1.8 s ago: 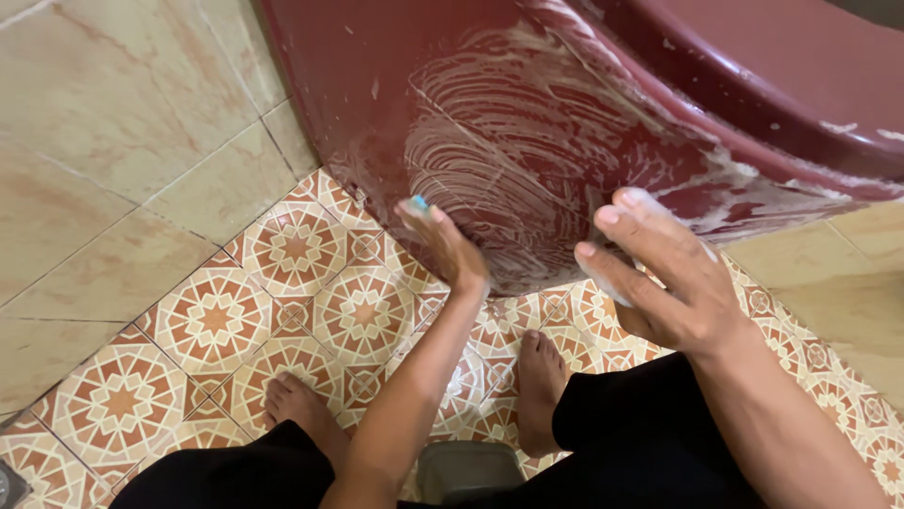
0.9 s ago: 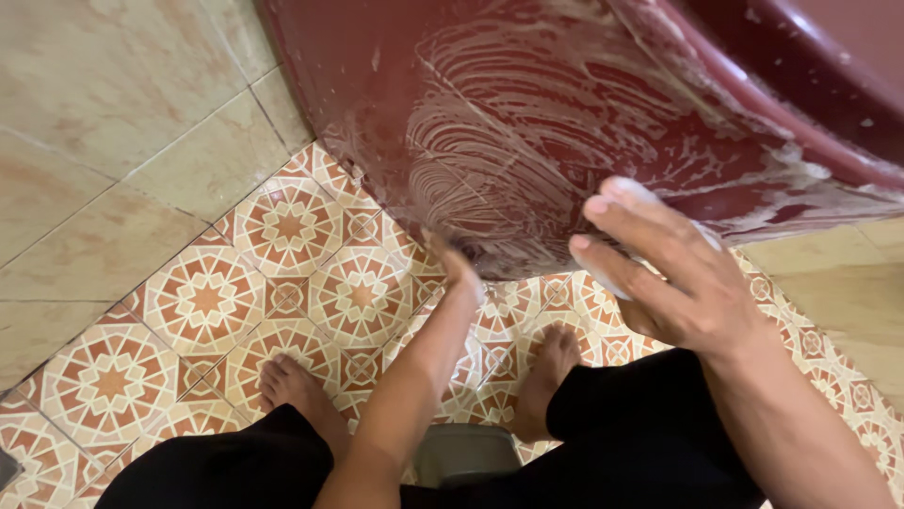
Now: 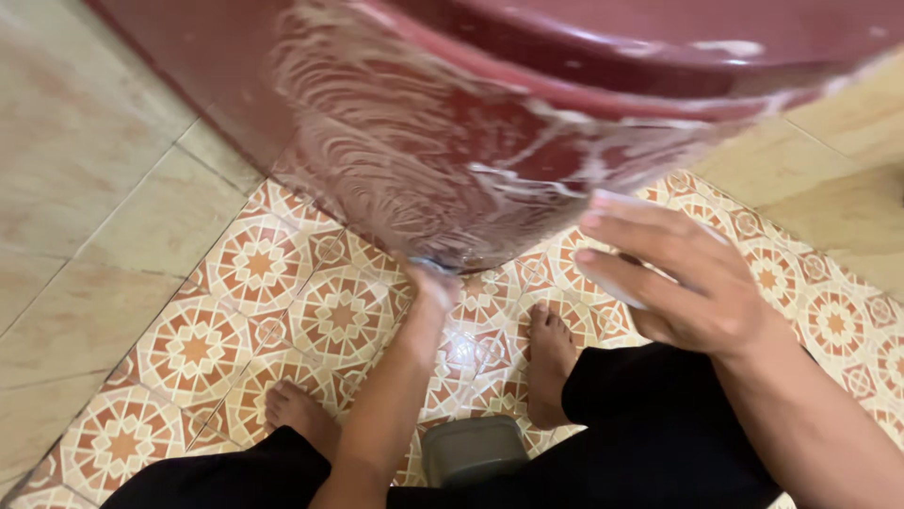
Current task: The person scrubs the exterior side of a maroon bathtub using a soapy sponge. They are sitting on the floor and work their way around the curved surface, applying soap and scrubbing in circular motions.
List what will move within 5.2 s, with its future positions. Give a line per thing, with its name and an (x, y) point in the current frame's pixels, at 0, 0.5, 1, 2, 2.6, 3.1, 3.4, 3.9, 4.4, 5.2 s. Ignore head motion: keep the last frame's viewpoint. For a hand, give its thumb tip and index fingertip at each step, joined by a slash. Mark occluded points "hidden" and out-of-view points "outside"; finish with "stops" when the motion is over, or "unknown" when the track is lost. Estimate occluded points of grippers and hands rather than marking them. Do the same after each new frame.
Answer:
green scouring sponge: (435, 264) (384, 209) (434, 251) (472, 256) (434, 252) (376, 198) (497, 240) (430, 236) (581, 206) (565, 165)
left hand: (386, 244)/(407, 221) (410, 228)/(362, 203) (468, 249)/(408, 241) (405, 236)/(462, 204) (382, 240)/(426, 238) (370, 212)/(331, 196) (524, 263)/(479, 235) (478, 253)/(403, 225) (574, 258)/(548, 179) (499, 193)/(453, 150)
right hand: (608, 253)/(580, 247) (603, 261)/(566, 246) (609, 246)/(573, 240) (621, 262)/(589, 240) (606, 261)/(581, 235) (609, 262)/(582, 232) (595, 268)/(571, 236) (595, 269)/(568, 239) (616, 267)/(601, 256) (550, 236)/(556, 185)

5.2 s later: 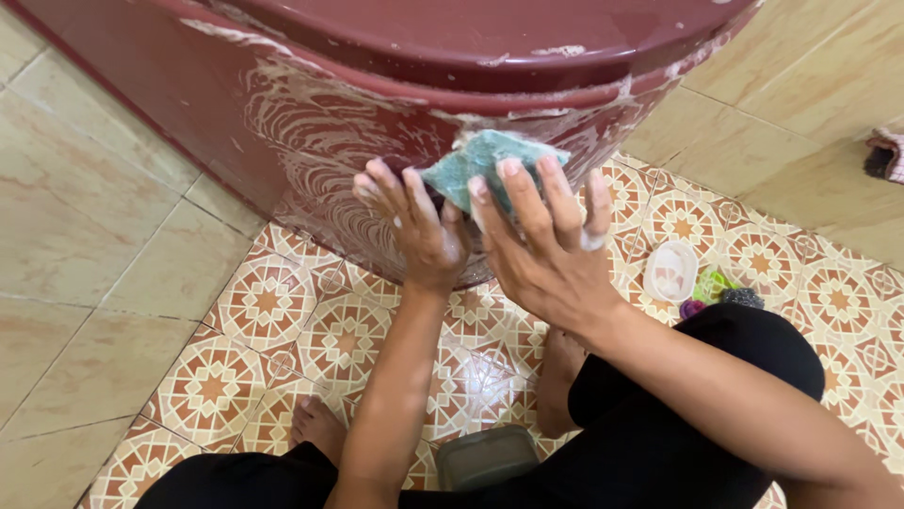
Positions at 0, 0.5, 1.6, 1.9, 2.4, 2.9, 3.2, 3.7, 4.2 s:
green scouring sponge: (494, 167) (503, 233) (445, 277) (434, 271) (384, 267) (401, 253) (363, 241) (322, 160) (370, 133)
left hand: (451, 200)/(402, 168) (448, 213)/(403, 181) (394, 293)/(377, 279) (430, 291)/(435, 280) (350, 271)/(371, 261) (385, 253)/(399, 252) (363, 237)/(363, 233) (371, 181)/(315, 152) (392, 153)/(358, 123)
right hand: (496, 230)/(487, 184) (476, 269)/(500, 236) (446, 302)/(440, 272) (448, 297)/(436, 277) (465, 291)/(453, 273) (460, 289)/(449, 272) (447, 288)/(435, 278) (442, 234)/(407, 211) (464, 157)/(418, 134)

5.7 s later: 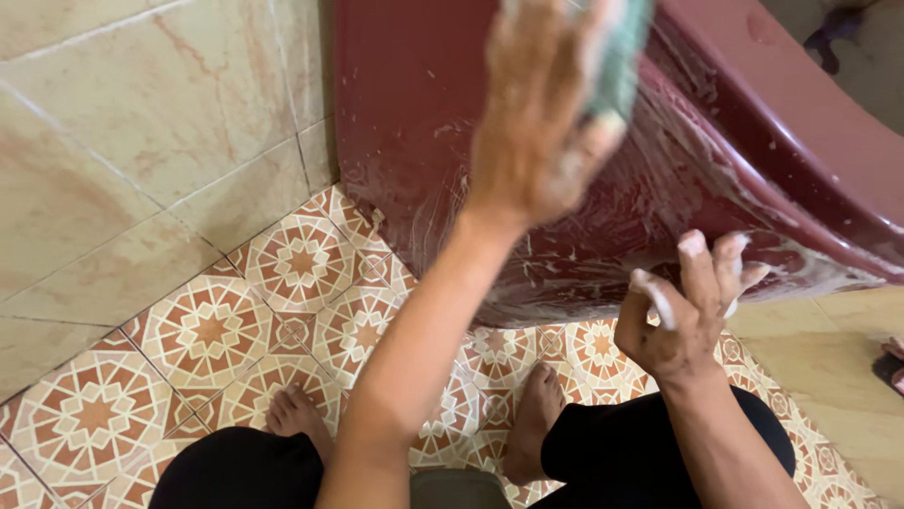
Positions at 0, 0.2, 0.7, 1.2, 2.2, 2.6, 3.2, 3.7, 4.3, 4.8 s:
green scouring sponge: (605, 49) (538, 52) (456, 88) (604, 173) (616, 230) (579, 217) (585, 221) (501, 157) (546, 86) (534, 123)
left hand: (621, 134)/(617, 40) (576, 137)/(548, 52) (495, 138)/(449, 77) (620, 248)/(626, 193) (645, 281)/(628, 231) (619, 272)/(594, 213) (640, 283)/(599, 207) (553, 210)/(496, 142) (626, 150)/(605, 42) (594, 184)/(547, 105)
right hand: (649, 280)/(640, 271) (647, 282)/(633, 265) (646, 283)/(626, 265) (656, 280)/(653, 258) (671, 324)/(719, 274) (659, 319)/(698, 267) (649, 308)/(682, 263) (632, 299)/(649, 255) (627, 283)/(652, 266) (659, 300)/(708, 276)

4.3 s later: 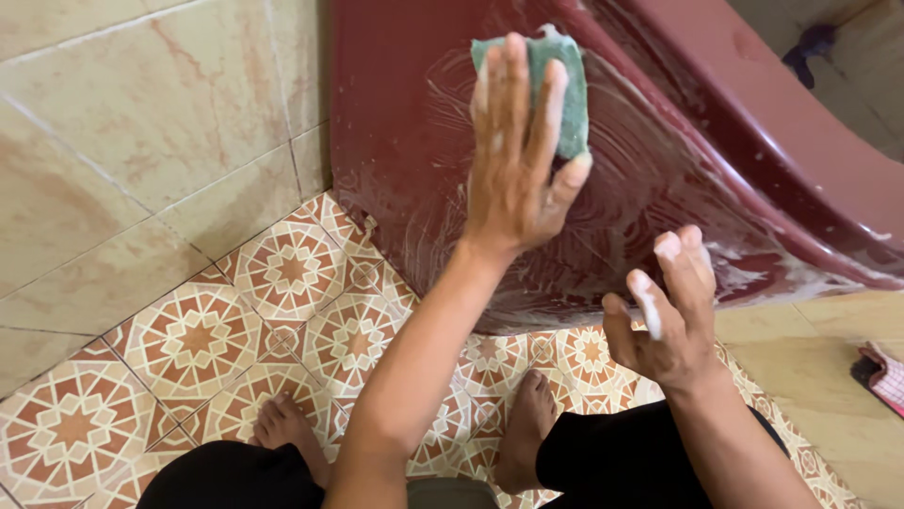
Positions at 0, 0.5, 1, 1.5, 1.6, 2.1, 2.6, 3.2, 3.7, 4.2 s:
green scouring sponge: (540, 92) (526, 128) (529, 201) (508, 222) (497, 221) (462, 231) (465, 219) (489, 226) (409, 235) (422, 247)
left hand: (618, 157)/(598, 50) (584, 190)/(539, 111) (568, 255)/(531, 191) (554, 270)/(511, 211) (538, 264)/(494, 209) (506, 268)/(457, 220) (510, 253)/(461, 209) (537, 281)/(499, 225) (435, 242)/(394, 229) (444, 254)/(411, 242)
right hand: (616, 288)/(643, 272) (649, 306)/(698, 282) (629, 308)/(628, 282) (553, 283)/(553, 270) (547, 279)/(546, 268) (534, 274)/(529, 262) (529, 254)/(518, 215) (535, 285)/(516, 240) (528, 298)/(500, 256) (527, 307)/(500, 262)

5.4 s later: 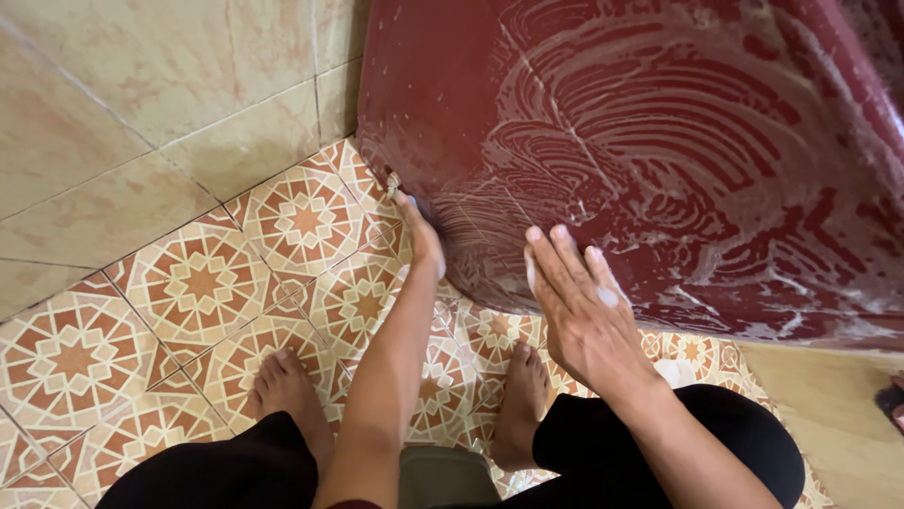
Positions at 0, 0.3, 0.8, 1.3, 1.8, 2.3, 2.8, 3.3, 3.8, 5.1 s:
green scouring sponge: (418, 208) (410, 209) (413, 177) (436, 133) (557, 86) outside outside outside outside hidden
left hand: (400, 201)/(397, 199) (399, 196)/(391, 198) (431, 179)/(401, 170) (461, 165)/(419, 120) (603, 168)/(571, 79) (642, 71)/outside outside (694, 16)/outside outside unknown
right hand: (561, 298)/(531, 248) (560, 300)/(528, 250) (558, 296)/(525, 247) (565, 297)/(528, 253) (635, 232)/(625, 168) (643, 224)/(650, 150) (630, 208)/(645, 137) (632, 205)/(636, 147) (608, 223)/(606, 169) (597, 228)/(590, 177)

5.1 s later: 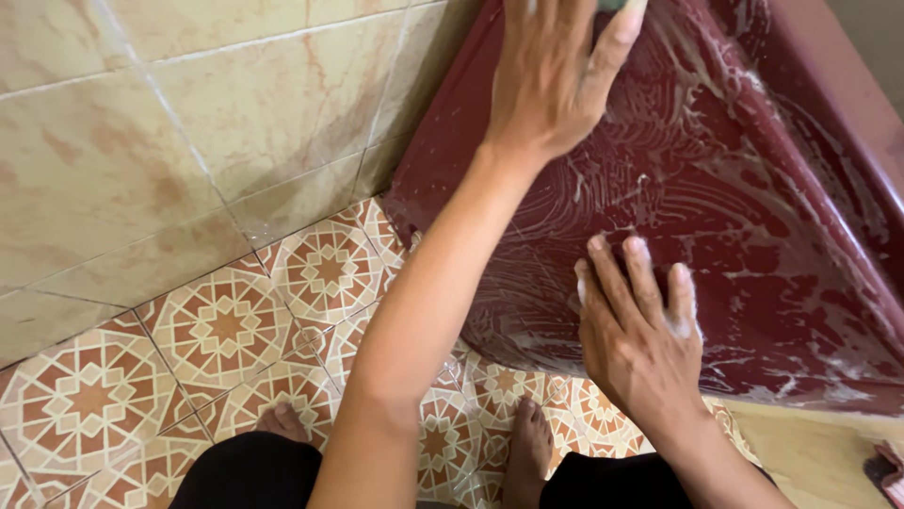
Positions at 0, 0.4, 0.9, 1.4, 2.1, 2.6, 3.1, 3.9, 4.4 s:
green scouring sponge: hidden (634, 98) (521, 68) (622, 61) (549, 80) (593, 63) (566, 59) (524, 54) (503, 70)
right hand: (591, 307)/(584, 263) (593, 319)/(588, 278) (619, 327)/(614, 276) (614, 328)/(603, 284) (612, 348)/(594, 309) (594, 348)/(578, 306) (580, 358)/(567, 316) (569, 364)/(558, 317) (565, 368)/(557, 318)

